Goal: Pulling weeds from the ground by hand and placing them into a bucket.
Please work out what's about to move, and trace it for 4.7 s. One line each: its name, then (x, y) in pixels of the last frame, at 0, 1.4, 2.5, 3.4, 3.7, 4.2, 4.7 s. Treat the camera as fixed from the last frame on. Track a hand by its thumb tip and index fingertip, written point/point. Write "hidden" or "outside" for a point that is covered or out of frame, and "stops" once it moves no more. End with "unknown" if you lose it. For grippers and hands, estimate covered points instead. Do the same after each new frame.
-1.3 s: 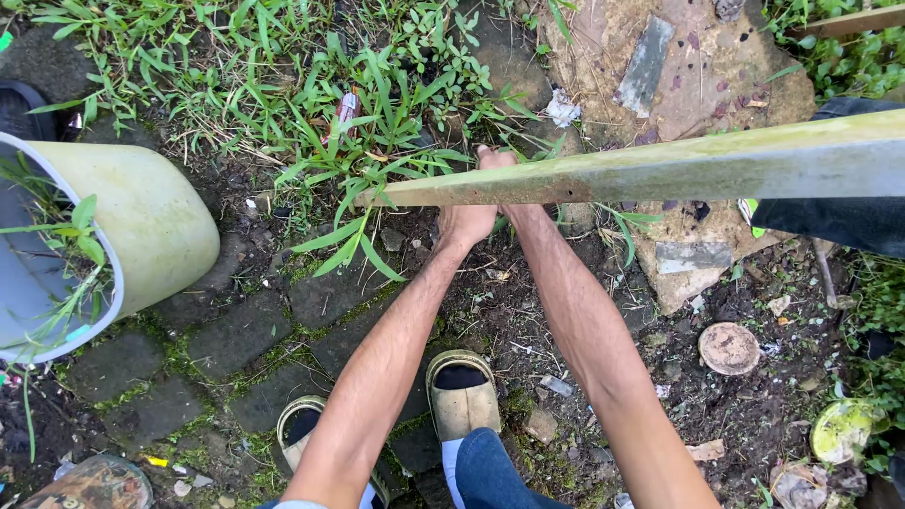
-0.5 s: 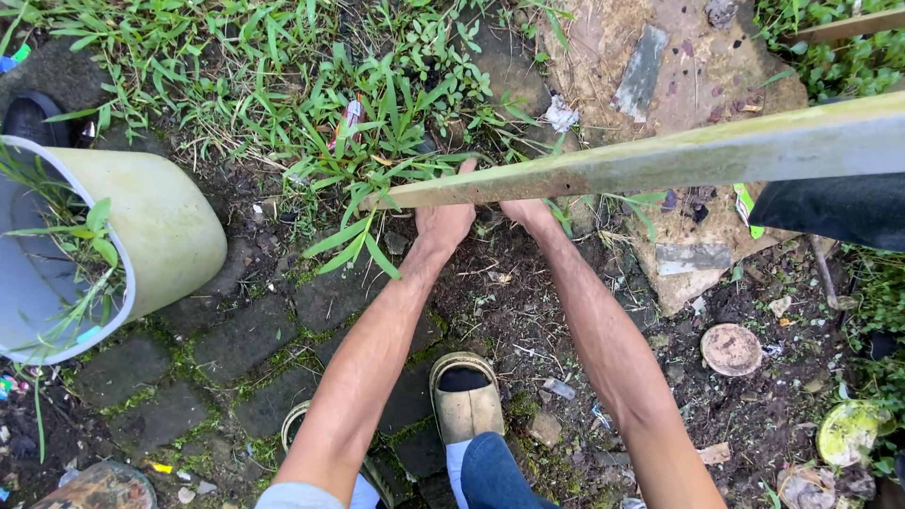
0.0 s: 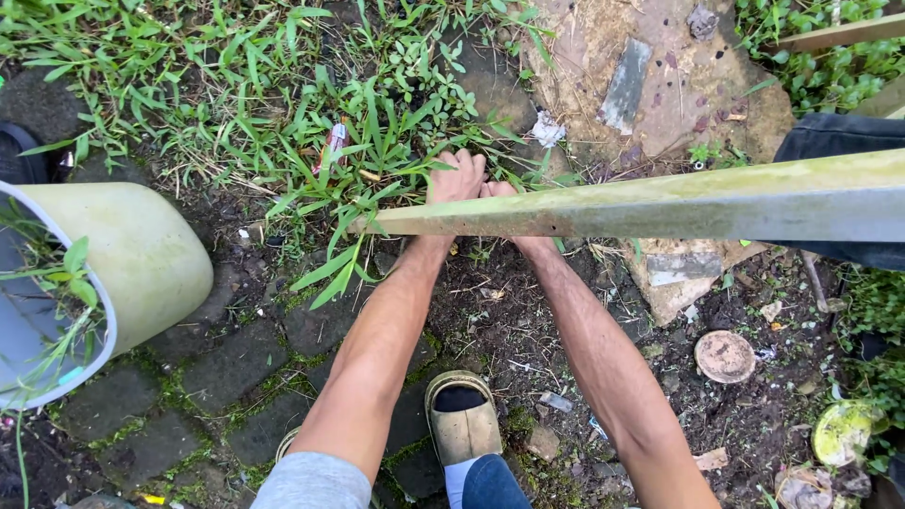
small pinch of weeds: hidden (452, 246) outside hidden hidden hidden hidden
left hand: (468, 173)/(463, 169) (447, 250)/(432, 251) outside (303, 337)/(307, 324) (326, 296)/(329, 287) (407, 266)/(409, 264) (455, 274)/(453, 272)
right hand: (477, 194)/(486, 198) (458, 246)/(466, 258) outside (432, 309)/(430, 309) (422, 255)/(420, 253) (449, 177)/(442, 175) (488, 204)/(494, 162)

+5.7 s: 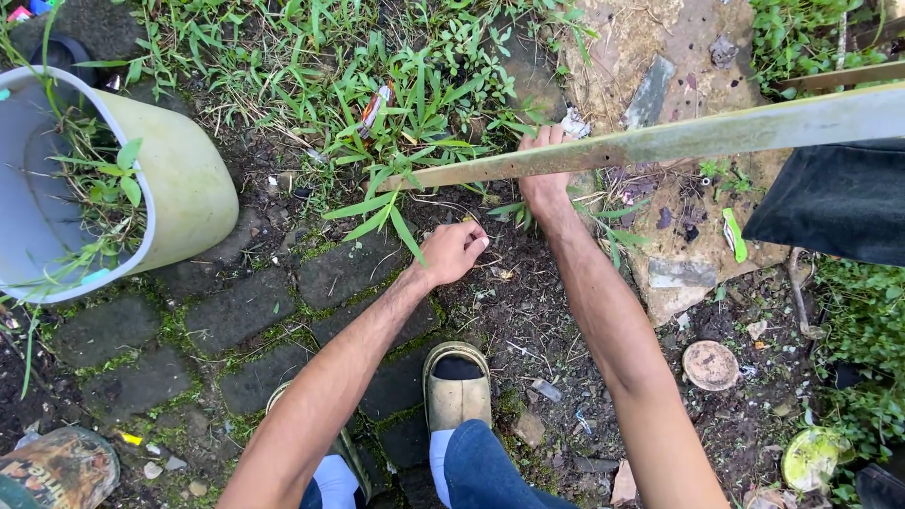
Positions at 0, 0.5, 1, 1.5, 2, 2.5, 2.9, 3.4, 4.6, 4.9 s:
pale plastic bucket: (99, 184) (99, 184) (99, 184) (99, 184) (99, 184) (99, 184) (99, 184) (99, 184) (17, 39) outside
long-stemmed grass weed: (601, 222) (567, 219) (507, 223) (496, 270) (504, 314) (441, 470) hidden outside hidden hidden
left hand: (485, 241)/(482, 241) (492, 225)/(484, 234) (488, 223)/(484, 233) (477, 197)/(475, 203) (511, 250)/(499, 233) (351, 360)/(348, 328) (105, 389)/(111, 355) outside outside outside
right hand: (529, 153)/(536, 142) (511, 165)/(520, 152) (500, 158)/(503, 161) (491, 183)/(494, 197) (536, 226)/(536, 250) (420, 329)/(444, 364) outside outside outside (94, 127)/(30, 68)

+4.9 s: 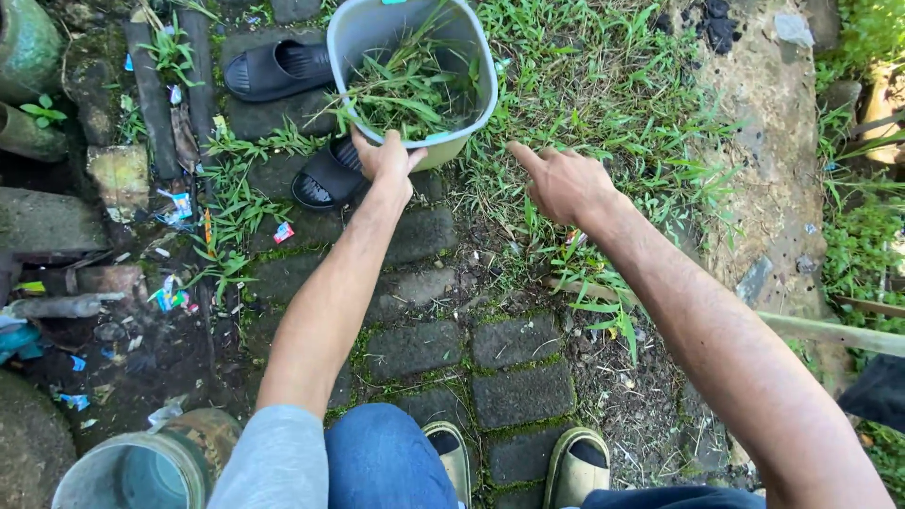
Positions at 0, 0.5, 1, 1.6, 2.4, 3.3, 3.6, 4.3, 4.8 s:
pale plastic bucket: (412, 76) (451, 73) (450, 82) (463, 85) stops
left hand: (396, 135)/(352, 120) (425, 124)/(398, 110) (426, 113)/(403, 113) (520, 210)/(506, 204) (598, 238)/(600, 233) (579, 314)/(582, 312) (582, 294)/(602, 303) (598, 270)/(606, 268) (572, 311)/(578, 310)
right hand: (531, 187)/(515, 143) (538, 192)/(527, 171) (554, 191)/(550, 179) (559, 164)/(542, 146) (665, 226)/(666, 211) (666, 322)/(672, 308) (682, 320)/(682, 311) (637, 324)/(630, 314) (608, 320)/(610, 311)

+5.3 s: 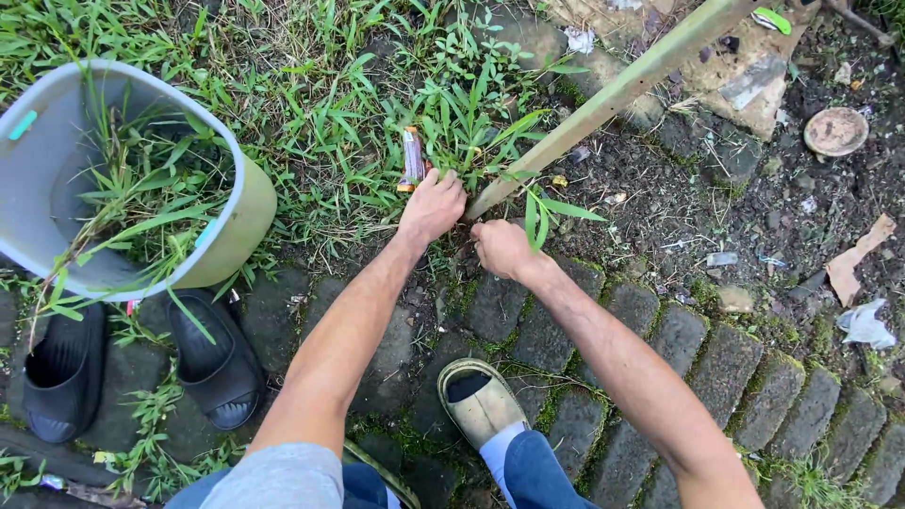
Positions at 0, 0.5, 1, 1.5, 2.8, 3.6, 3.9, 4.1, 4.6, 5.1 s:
leafy grass clump: (464, 134) (464, 134) (464, 134) (464, 134) (464, 134) (464, 134) (464, 134) (464, 134) (446, 143) (436, 166)
left hand: (458, 203)/(457, 194) (461, 207)/(457, 203) (410, 201)/(407, 198) (201, 122)/(178, 95) (375, 251)/(376, 239) (382, 250)/(385, 241) (413, 241)/(419, 231) (434, 214)/(441, 200) (443, 207)/(439, 208) (451, 218)/(445, 222)
right hand: (483, 244)/(481, 241) (469, 225)/(458, 226) (445, 215)/(443, 210) (329, 158)/(343, 159) (400, 236)/(401, 231) (405, 264)/(410, 260) (439, 239)/(444, 234) (457, 234)/(464, 229) stops

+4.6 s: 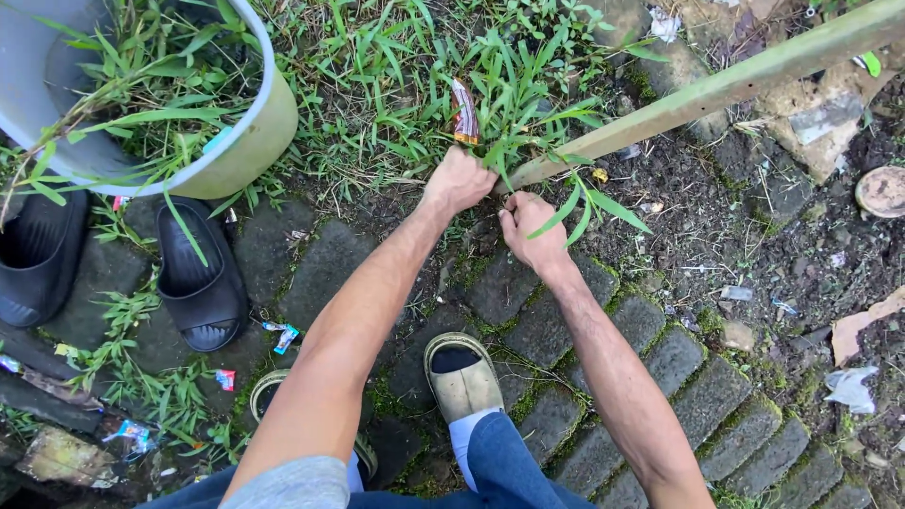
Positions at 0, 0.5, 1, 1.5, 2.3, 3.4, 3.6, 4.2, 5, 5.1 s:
leafy grass clump: (509, 116) (488, 137) (442, 154) (391, 135) outside (51, 5) stops
left hand: (482, 182)/(478, 181) (488, 196)/(480, 198) (461, 209)/(451, 210) (445, 181)/(434, 191) outside (406, 231)/(421, 221) (439, 206)/(447, 192) (442, 181)/(445, 170) (444, 179)/(451, 158) (456, 181)/(456, 170)
right hand: (504, 212)/(512, 209) (500, 217)/(504, 212) (505, 208)/(512, 207) (475, 203)/(479, 204) outside (503, 175)/(508, 176) (508, 197)/(511, 197) (475, 195)/(483, 190) (479, 187)/(486, 181) (493, 177)/(501, 176)

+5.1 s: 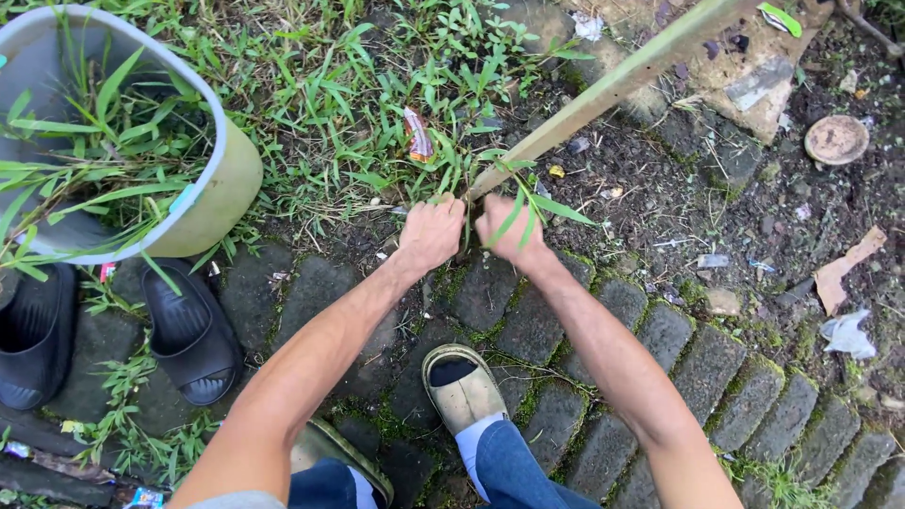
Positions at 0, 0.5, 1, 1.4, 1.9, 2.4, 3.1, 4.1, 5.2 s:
small green weed sprig: hidden hidden (539, 179) (543, 200) (450, 240) outside hidden hidden hidden
broad-bladed weed tuft: hidden hidden hidden hidden hidden hidden (418, 197) (418, 197) (400, 128)
left hand: (452, 224)/(451, 214) (481, 248)/(481, 227) (490, 233)/(484, 226) (497, 232)/(493, 226) (434, 238)/(420, 222) outside (252, 157)/(242, 154) (434, 155)/(448, 118) (435, 129)/(439, 118)
right hand: (485, 215)/(491, 213) (536, 185)/(533, 177) (533, 182)/(536, 181) (542, 208)/(540, 208) (469, 236)/(464, 229) (26, 106)/(5, 87) (363, 152)/(383, 112) (500, 74)/(499, 66) (463, 113)/(469, 125)

